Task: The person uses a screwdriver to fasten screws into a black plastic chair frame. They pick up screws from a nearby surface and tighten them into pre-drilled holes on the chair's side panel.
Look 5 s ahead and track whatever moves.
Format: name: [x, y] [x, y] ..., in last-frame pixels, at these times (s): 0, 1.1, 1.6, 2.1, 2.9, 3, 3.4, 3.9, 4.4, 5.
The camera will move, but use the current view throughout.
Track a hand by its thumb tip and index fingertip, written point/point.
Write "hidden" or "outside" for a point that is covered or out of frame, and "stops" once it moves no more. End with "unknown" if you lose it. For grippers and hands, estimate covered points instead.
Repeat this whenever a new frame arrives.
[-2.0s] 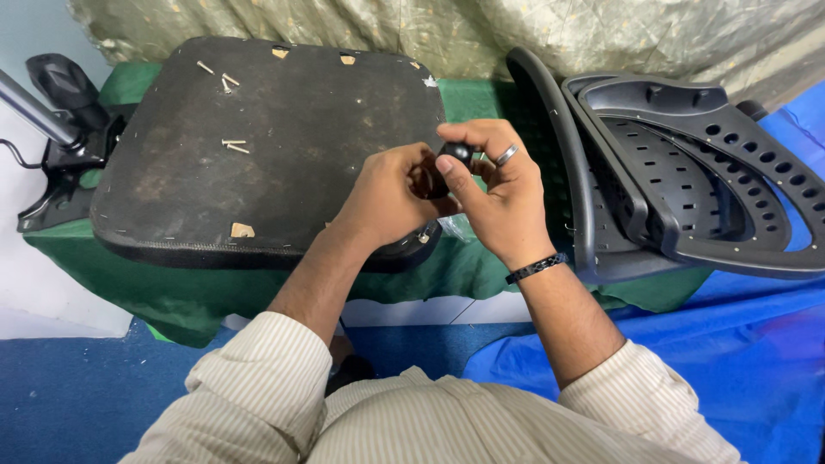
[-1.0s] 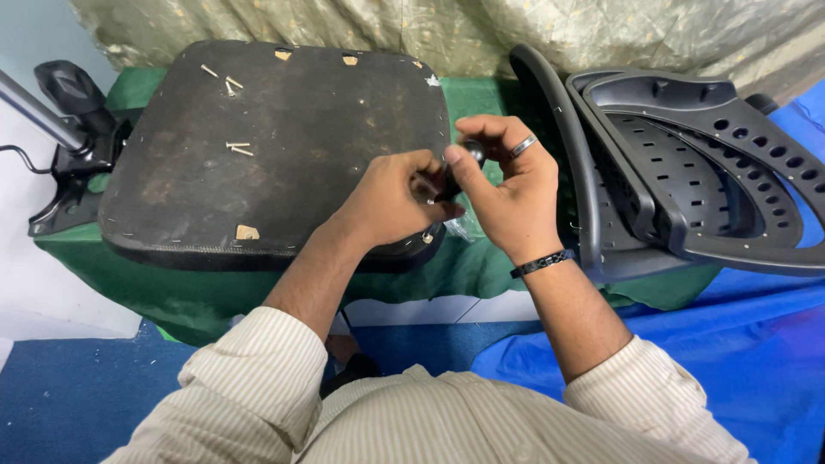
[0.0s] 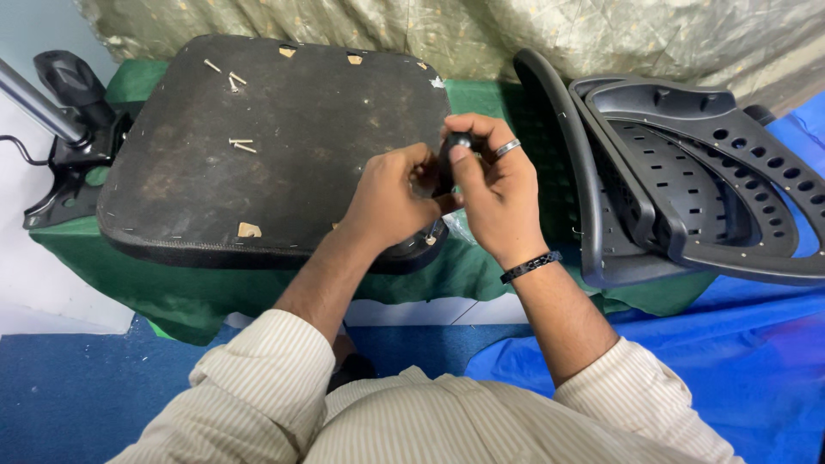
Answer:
black-handled screwdriver: [446, 170] [384, 179] [379, 181] [380, 184] stops
silver screw: [431, 240] hidden hidden hidden [418, 244] [418, 244] [430, 238] [427, 235] [422, 232] [482, 187]
left hand: [458, 202]/[442, 179] [394, 187]/[383, 200] [390, 188]/[382, 202] [390, 190]/[381, 206] [393, 193]/[382, 207] [392, 194]/[383, 209] [393, 195]/[382, 208] [394, 194]/[384, 206] [394, 196]/[384, 207] [393, 201]/[376, 213]
right hand: [460, 149]/[452, 126] [437, 233]/[442, 229] [428, 240]/[440, 233] [432, 230]/[442, 226] [428, 240]/[443, 230] [426, 241]/[448, 228] [443, 240]/[443, 234] [439, 244]/[447, 232] [435, 234]/[437, 226] [480, 196]/[487, 201]

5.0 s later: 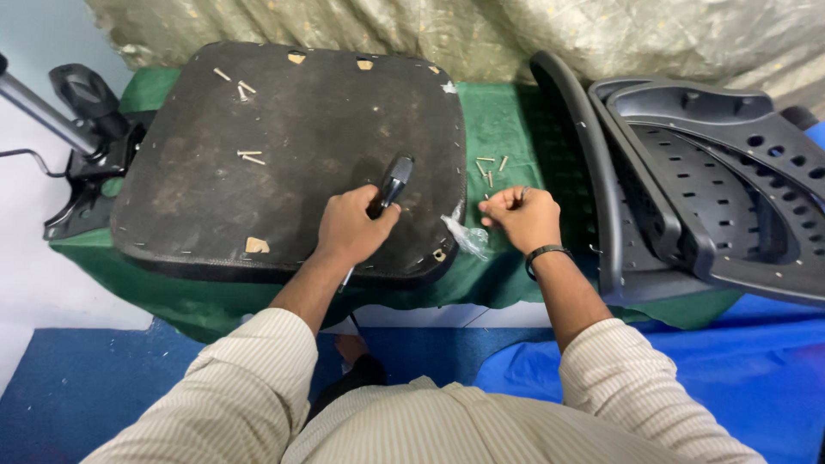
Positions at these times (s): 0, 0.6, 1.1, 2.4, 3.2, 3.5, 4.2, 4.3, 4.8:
black-handled screwdriver: [384, 198] [385, 203] [392, 192] [420, 193] [649, 196] [637, 200] [634, 199] stops
silver screw: [486, 198] [480, 187] [476, 177] stops
left hand: [396, 210]/[378, 220] [397, 211]/[379, 219] [404, 201]/[388, 217] [438, 210]/[428, 206] [550, 281]/[530, 246] [551, 280]/[534, 262] [555, 277]/[534, 264] [554, 277]/[535, 265] [552, 266]/[534, 256]
right hand: [483, 204]/[490, 209] [480, 196]/[483, 193] [477, 218]/[483, 209] [459, 228]/[486, 181] [665, 152]/[679, 140] [649, 161]/[668, 144] [634, 165]/[654, 142] [632, 166]/[652, 143] [635, 171]/[663, 143]

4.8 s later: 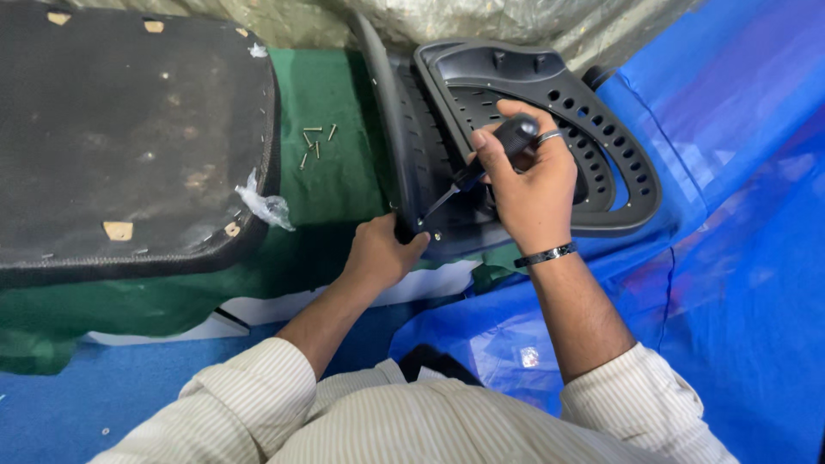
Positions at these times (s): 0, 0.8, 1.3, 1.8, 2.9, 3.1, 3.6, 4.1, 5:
black-handled screwdriver: [477, 169] [473, 167] [468, 164] [462, 161] [479, 159] [483, 163] [473, 162] [469, 157] [471, 150]
right hand: [477, 138]/[499, 108] [472, 140]/[515, 105] [465, 142]/[504, 104] [468, 154]/[488, 93] [490, 141]/[510, 100] [501, 144]/[513, 98] [484, 140]/[497, 98] [487, 124]/[491, 96] [509, 118]/[504, 96]

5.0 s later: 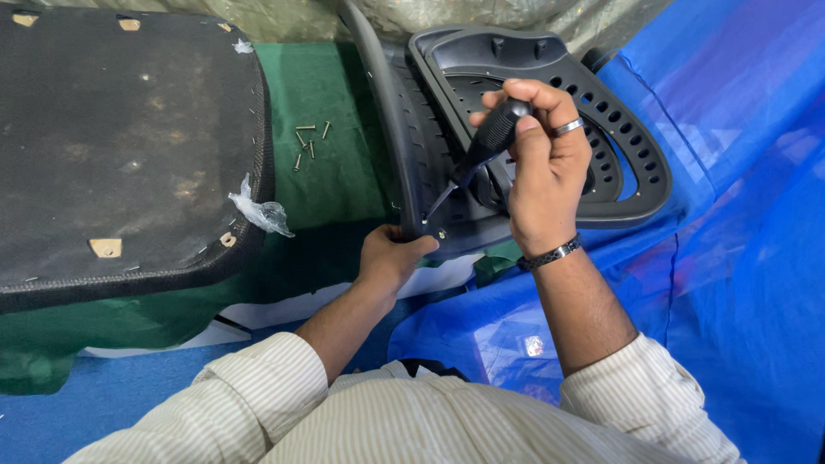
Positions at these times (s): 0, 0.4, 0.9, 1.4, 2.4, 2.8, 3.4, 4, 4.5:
black-handled screwdriver: [477, 155] [481, 158] [476, 158] [481, 163] [486, 157] [477, 156] [467, 151] [474, 162] [470, 170]
left hand: [434, 244]/[416, 238] [437, 246]/[420, 239] [437, 250]/[419, 241] [438, 246]/[424, 241] [476, 184]/[470, 155] [476, 186]/[473, 153] [476, 181]/[475, 137] [476, 187]/[471, 143] [479, 191]/[484, 152]
right hand: [518, 120]/[512, 97] [529, 110]/[515, 90] [496, 116]/[512, 87] [534, 106]/[519, 95] [519, 113]/[514, 102] [508, 117]/[503, 102] [505, 129]/[498, 103] [497, 128]/[492, 107] [486, 141]/[488, 97]

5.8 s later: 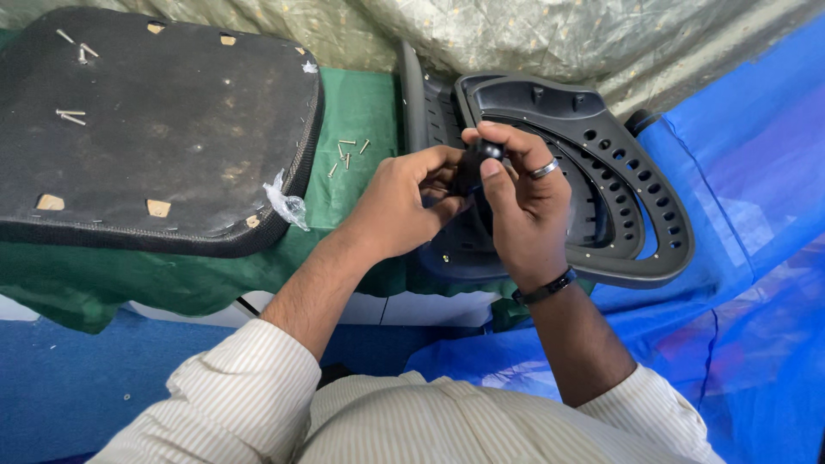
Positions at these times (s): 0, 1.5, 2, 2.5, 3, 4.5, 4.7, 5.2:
left hand: [458, 204]/[470, 166] [462, 206]/[472, 170] [467, 209]/[464, 171] [467, 211]/[467, 172] [463, 208]/[455, 182] [469, 200]/[469, 157] [471, 203]/[465, 164] [466, 203]/[466, 164]

